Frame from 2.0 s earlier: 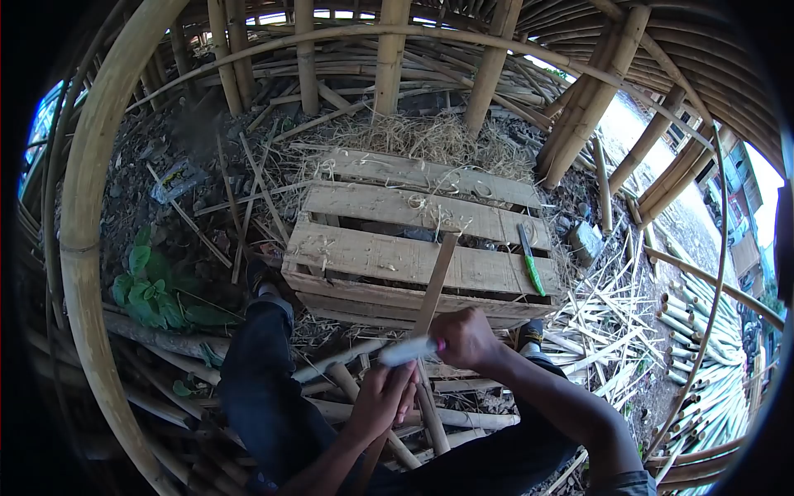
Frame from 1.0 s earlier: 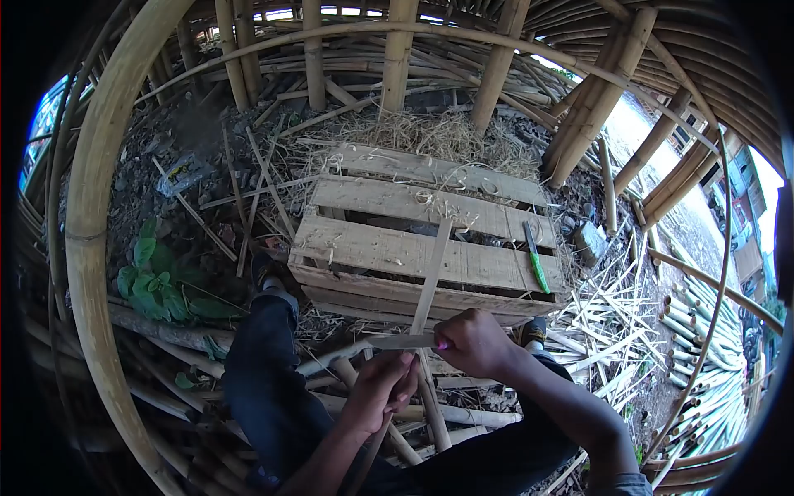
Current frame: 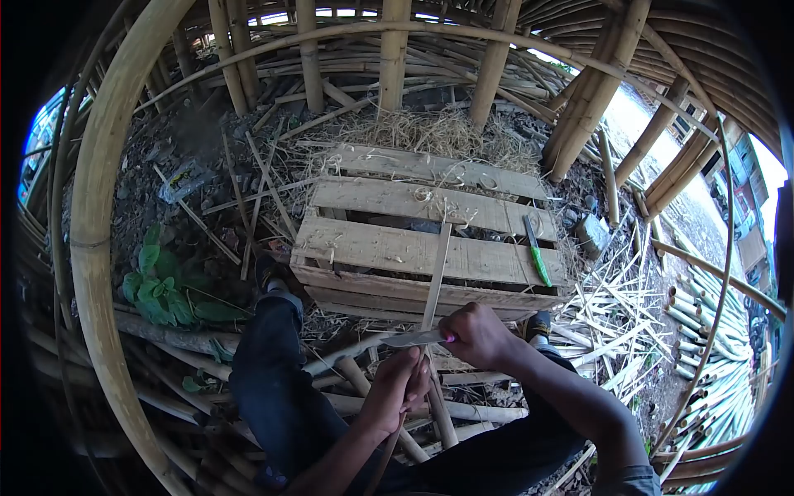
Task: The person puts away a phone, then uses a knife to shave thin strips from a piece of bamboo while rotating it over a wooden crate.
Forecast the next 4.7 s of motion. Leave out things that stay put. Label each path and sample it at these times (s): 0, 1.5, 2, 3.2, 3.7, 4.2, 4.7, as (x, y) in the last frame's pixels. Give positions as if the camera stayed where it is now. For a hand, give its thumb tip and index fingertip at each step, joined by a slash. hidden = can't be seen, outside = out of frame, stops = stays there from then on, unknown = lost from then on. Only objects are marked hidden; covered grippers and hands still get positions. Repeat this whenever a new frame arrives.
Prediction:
flat bamboo strip: (422, 343) (458, 367) (453, 352) (442, 339) (465, 353) (429, 334) (433, 331)
pink-handled knife: (435, 336) (517, 223) (480, 313) (442, 337) (515, 254) (425, 346) (494, 283)
left hand: (414, 351)/(426, 374) (446, 378)/(450, 400) (441, 357)/(448, 383) (429, 349)/(434, 377) (455, 366)/(454, 392) (423, 352)/(429, 378) (425, 350)/(429, 375)
right hand: (445, 340)/(448, 339) (512, 230)/(516, 242) (485, 319)/(492, 318) (455, 338)/(460, 334) (508, 257)/(513, 273) (444, 338)/(448, 335) (490, 288)/(496, 295)

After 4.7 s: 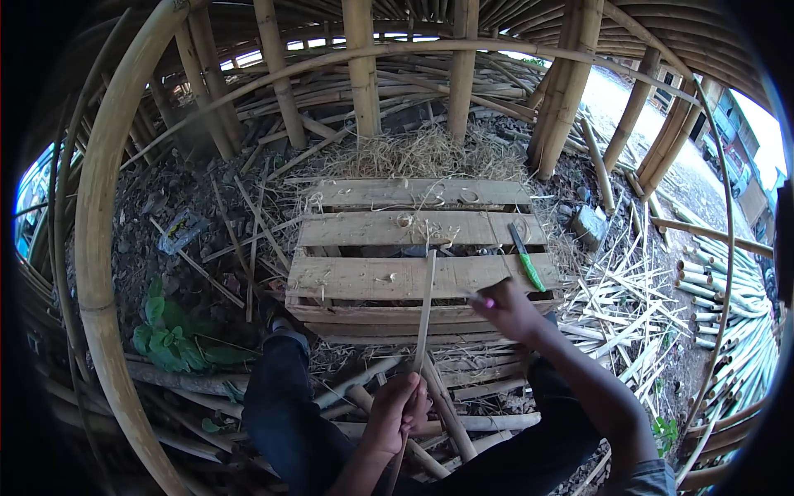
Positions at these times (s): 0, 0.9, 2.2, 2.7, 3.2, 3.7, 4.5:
flat bamboo strip: (419, 356) (435, 377) (477, 393) (403, 372) (435, 416) (444, 399) (452, 428)
pink-handled knife: (479, 300) (479, 249) (503, 234) (524, 264) (470, 297) (489, 283) (495, 278)
left hand: (413, 376)/(421, 398) (427, 386)/(433, 406) (460, 407)/(462, 427) (402, 378)/(411, 390) (509, 480)/(517, 444) (395, 414)/(423, 374) (470, 487)/(518, 484)
right hand: (475, 306)/(483, 311) (471, 254)/(481, 263) (490, 245)/(497, 256) (496, 276)/(509, 306) (448, 323)/(453, 323) (471, 309)/(476, 306) (476, 301)/(483, 296)

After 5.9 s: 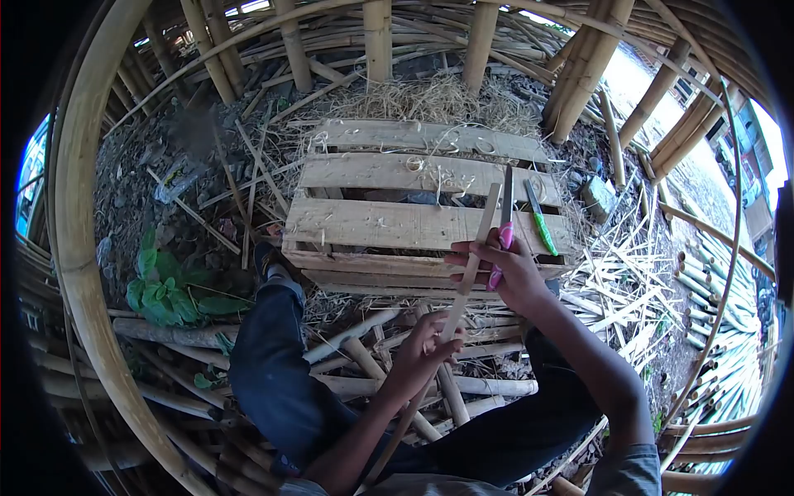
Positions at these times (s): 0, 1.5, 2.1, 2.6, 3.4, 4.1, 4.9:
flat bamboo strip: (445, 337) (433, 326) (434, 315) (446, 325) (447, 328) (455, 326) (457, 340)
pink-handled knife: (506, 223) (511, 223) (456, 279) (485, 227) (535, 205) (533, 202) (549, 201)
left hand: (453, 338)/(449, 318) (420, 333)/(456, 334) (430, 334)/(434, 342) (447, 346)/(448, 350) (432, 357)/(441, 361) (447, 352)/(449, 359) (444, 346)/(452, 367)
right hand: (478, 245)/(479, 246) (507, 234)/(520, 248) (469, 287)/(478, 286) (492, 233)/(495, 234) (519, 221)/(516, 229) (535, 209)/(536, 226) (536, 224)/(536, 237)

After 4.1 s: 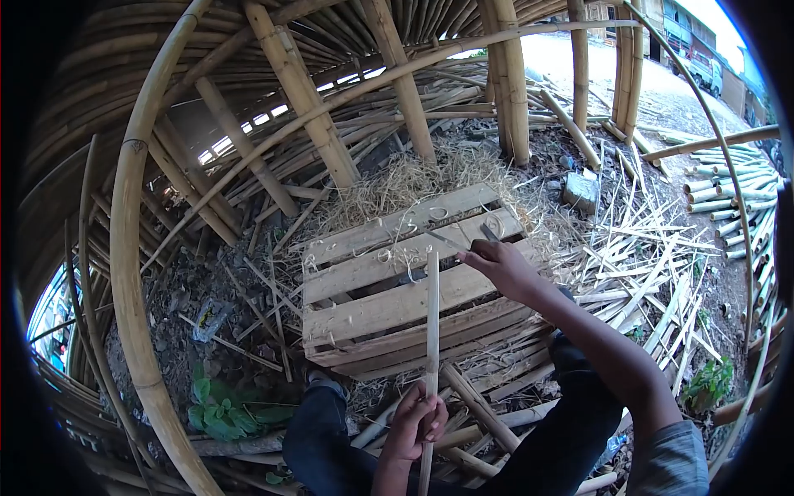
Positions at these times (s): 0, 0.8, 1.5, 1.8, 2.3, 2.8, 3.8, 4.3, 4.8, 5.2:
flat bamboo strip: (432, 372) (433, 383) (425, 385) (420, 384) (414, 379) (417, 362) (421, 357) (421, 363) (433, 368) (418, 385)
pink-handled knife: (464, 250) (457, 249) (465, 247) (461, 253) (442, 278) (442, 275) (430, 314) (426, 346) (469, 244) (465, 256)
left hand: (430, 394)/(437, 399) (422, 390)/(439, 405) (413, 396)/(430, 413) (407, 395)/(431, 414) (403, 391)/(437, 402) (403, 367)/(426, 380) (419, 370)/(434, 380) (420, 375)/(433, 388) (430, 381)/(441, 398) (413, 401)/(430, 416)
right hand: (463, 256)/(480, 267) (452, 273)/(461, 281) (465, 258)/(480, 268) (450, 278)/(456, 290) (422, 312)/(417, 308) (423, 306)/(420, 300) (441, 323)/(447, 318) (441, 342)/(443, 338) (473, 244)/(483, 251) (451, 276)/(460, 283)

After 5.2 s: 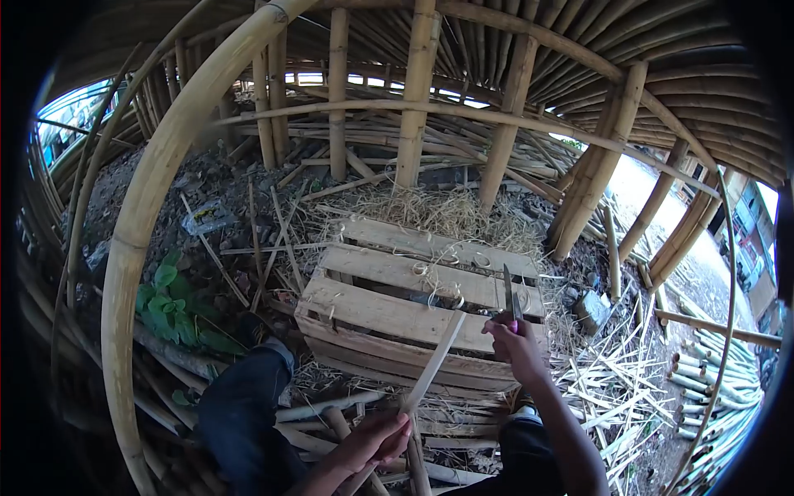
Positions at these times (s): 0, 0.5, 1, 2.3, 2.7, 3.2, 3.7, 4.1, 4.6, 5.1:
flat bamboo strip: (412, 402) (418, 415) (425, 406) (439, 422) (420, 398) (442, 389) (436, 366) (430, 373) (416, 378) (416, 386)
pink-handled knife: (511, 312) (482, 335) (499, 333) (525, 313) (500, 315) (514, 311) (457, 346) (422, 385) (415, 386) (452, 335)
left hand: (401, 414)/(406, 435) (410, 423)/(414, 442) (412, 417)/(418, 438) (423, 424)/(423, 447) (408, 402)/(415, 429) (427, 412)/(433, 421) (416, 388)/(425, 409) (419, 399)/(423, 410) (409, 402)/(415, 410) (414, 403)/(418, 408)
right hand: (490, 323)/(492, 332) (457, 352)/(464, 363) (484, 330)/(486, 343) (522, 312)/(525, 322) (487, 326)/(492, 334) (483, 329)/(503, 331) (462, 357)/(468, 358) (436, 388)/(439, 386) (428, 381)/(432, 382) (467, 331)/(471, 331)

